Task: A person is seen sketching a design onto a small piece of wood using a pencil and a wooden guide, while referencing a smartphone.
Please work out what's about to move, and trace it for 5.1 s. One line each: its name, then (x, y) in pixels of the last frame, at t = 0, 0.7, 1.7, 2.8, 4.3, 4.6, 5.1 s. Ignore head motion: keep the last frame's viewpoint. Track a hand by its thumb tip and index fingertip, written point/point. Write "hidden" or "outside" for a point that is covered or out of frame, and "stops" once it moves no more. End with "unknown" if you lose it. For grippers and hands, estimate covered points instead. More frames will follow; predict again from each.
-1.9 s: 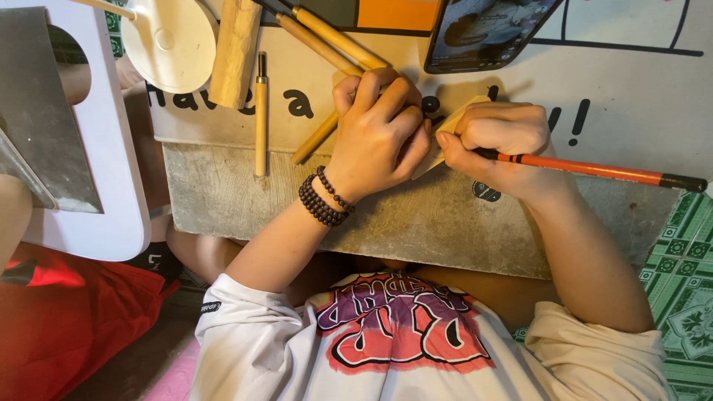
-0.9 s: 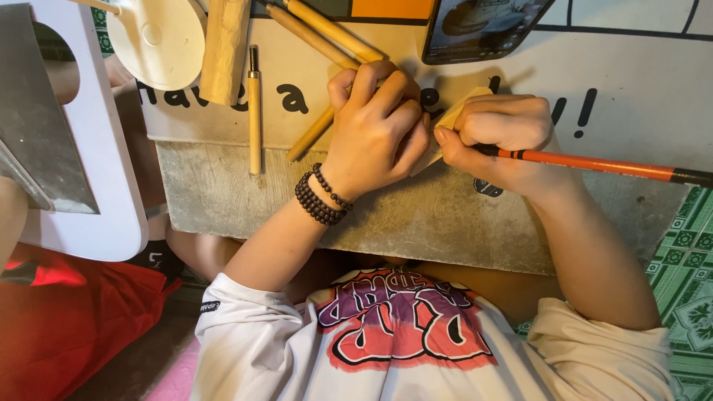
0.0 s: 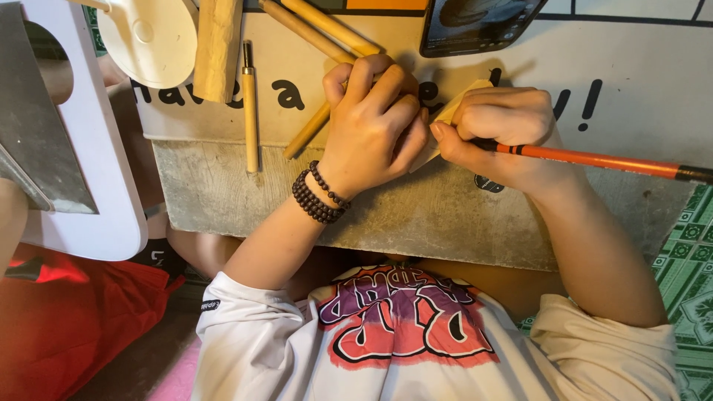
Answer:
right hand: (432, 122)/(485, 145) (432, 121)/(483, 146) (430, 120)/(481, 145) (432, 119)/(484, 144) (448, 111)/(492, 139) stops

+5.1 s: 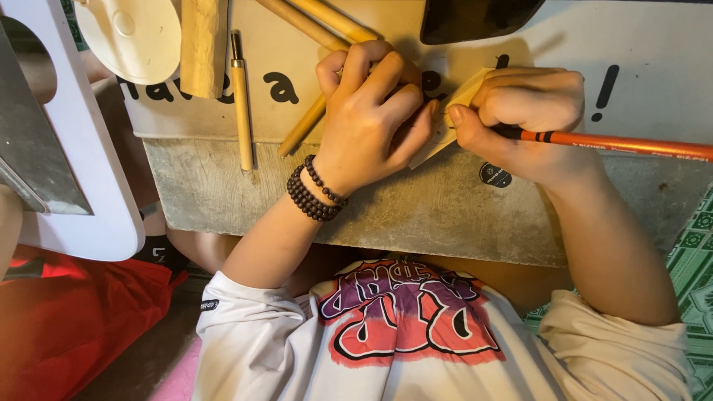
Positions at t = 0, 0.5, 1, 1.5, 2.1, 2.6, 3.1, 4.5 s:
left hand: (430, 98)/(408, 104) (429, 99)/(423, 94) (453, 125)/(453, 25) (427, 106)/(432, 85) stops

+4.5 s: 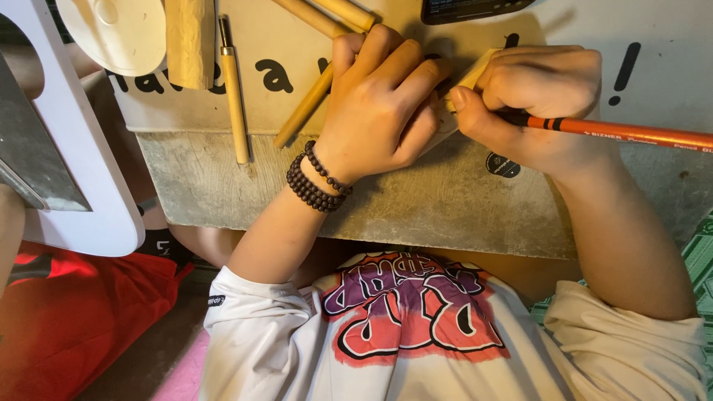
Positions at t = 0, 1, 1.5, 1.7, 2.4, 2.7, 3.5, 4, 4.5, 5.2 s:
orange pencil with black ends: (602, 129) (600, 129) (601, 131) (606, 113) (591, 147) (590, 149) (588, 149) (605, 151) (617, 161) (611, 152)
left hand: (435, 94)/(439, 71) (434, 96)/(436, 74) (435, 94)/(439, 71) (432, 93)/(439, 71) (435, 97)/(437, 74) (435, 98)/(433, 78) (435, 96)/(429, 82) (433, 97)/(441, 70) (429, 99)/(431, 74) (428, 101)/(433, 73)
right hand: (449, 88)/(504, 116) (449, 88)/(505, 116) (448, 84)/(505, 118) (457, 79)/(510, 111) (441, 99)/(488, 128) (439, 99)/(491, 128) (438, 99)/(493, 132) (459, 94)/(503, 124) (460, 97)/(511, 133) (460, 96)/(511, 130)

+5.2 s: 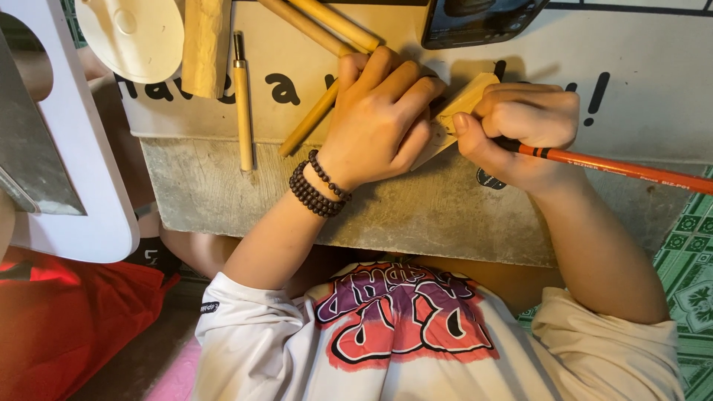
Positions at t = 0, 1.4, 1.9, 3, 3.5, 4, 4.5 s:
orange pencil with black ends: (588, 163) (576, 160) stops

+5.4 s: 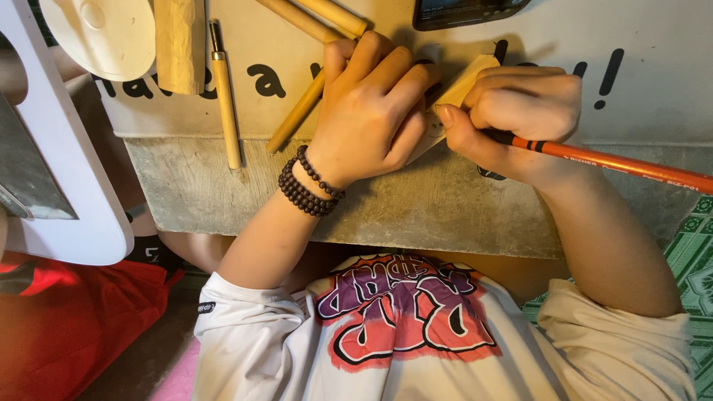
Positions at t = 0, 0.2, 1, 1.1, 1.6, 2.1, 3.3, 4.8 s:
orange pencil with black ends: (584, 156) (583, 155) (583, 156) (583, 156) (583, 157) (582, 157) (669, 133) (508, 151)
small wood block with pencil sketch: (446, 104) (446, 103) (446, 103) (447, 104) (448, 103) (448, 102) (454, 106) (444, 124)
left hand: (423, 103)/(425, 79) (423, 102)/(426, 77) (421, 102)/(427, 77) (421, 100)/(427, 77) (423, 101)/(428, 77) (421, 100)/(430, 76) (345, 85)/(364, 58) (411, 138)/(422, 115)
right hand: (441, 101)/(489, 133) (441, 99)/(490, 132) (443, 101)/(495, 132) (442, 102)/(489, 132) (441, 100)/(495, 132) (441, 100)/(494, 132) (533, 68)/(553, 101) (454, 125)/(458, 121)

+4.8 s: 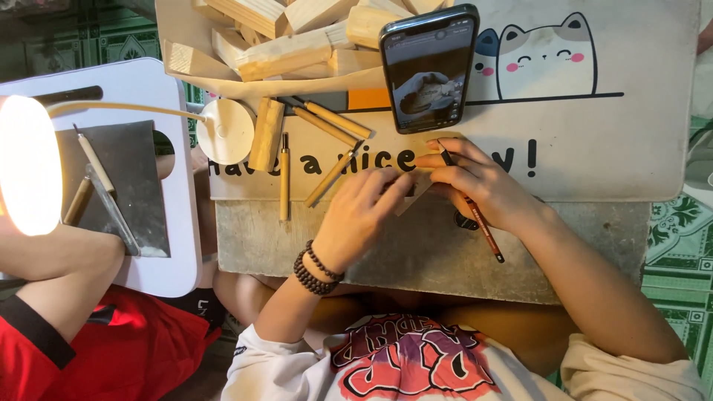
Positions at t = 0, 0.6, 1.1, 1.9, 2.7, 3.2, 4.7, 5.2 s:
orange pencil with black ends: (469, 202) (472, 201) (474, 201) (483, 216) (501, 210) stops
small wood block with pencil sketch: (421, 183) (429, 175) (430, 171) (420, 173) (424, 173) stops
left hand: (403, 195)/(407, 178) (410, 182)/(415, 176) (410, 185)/(415, 176) (416, 207)/(406, 162) (420, 208)/(415, 159) stops
right hand: (431, 186)/(431, 181) (432, 184)/(438, 180) (431, 188)/(438, 180) (423, 194)/(428, 191) (438, 190)/(440, 193) stops

